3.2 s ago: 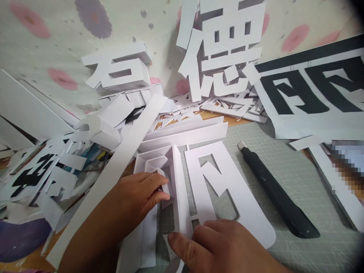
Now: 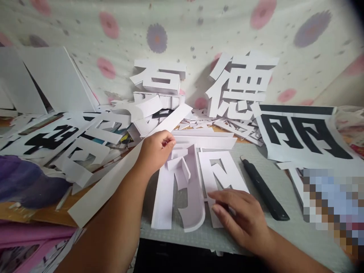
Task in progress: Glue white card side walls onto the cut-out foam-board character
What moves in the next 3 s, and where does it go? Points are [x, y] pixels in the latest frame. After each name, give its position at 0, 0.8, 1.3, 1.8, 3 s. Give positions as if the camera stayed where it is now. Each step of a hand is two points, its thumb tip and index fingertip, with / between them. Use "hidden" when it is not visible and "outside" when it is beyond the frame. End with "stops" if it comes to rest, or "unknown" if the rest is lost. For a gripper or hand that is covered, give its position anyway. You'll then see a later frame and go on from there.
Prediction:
left hand: [173, 143]/[173, 145] [178, 154]/[179, 157] [179, 153]/[176, 155] [169, 139]/[169, 140] [160, 142]/[164, 142]

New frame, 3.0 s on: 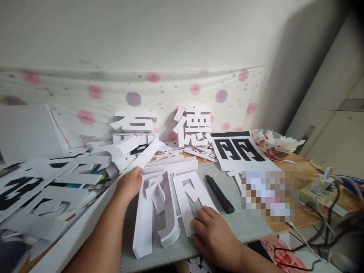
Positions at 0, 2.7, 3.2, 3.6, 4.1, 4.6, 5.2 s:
long white foam-board stroke with card side walls: [169, 165] hidden [163, 157] [166, 160] [169, 164] stops
right hand: [194, 236]/[195, 236] [196, 242]/[194, 225] stops

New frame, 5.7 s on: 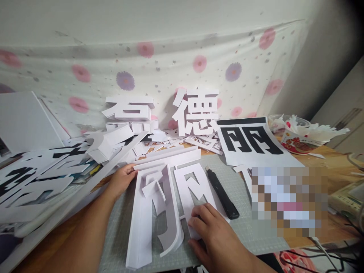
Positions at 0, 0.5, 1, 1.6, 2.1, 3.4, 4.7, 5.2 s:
left hand: [142, 171]/[142, 168] [142, 170]/[141, 169] [141, 171]/[139, 169] [135, 167]/[136, 165] [135, 166]/[136, 165] unknown
right hand: [194, 242]/[187, 230] [193, 243]/[188, 230] [192, 242]/[188, 231] [192, 244]/[190, 232] [192, 244]/[189, 231] [275, 220]/[267, 215] [215, 215]/[208, 212] [254, 191]/[248, 188]

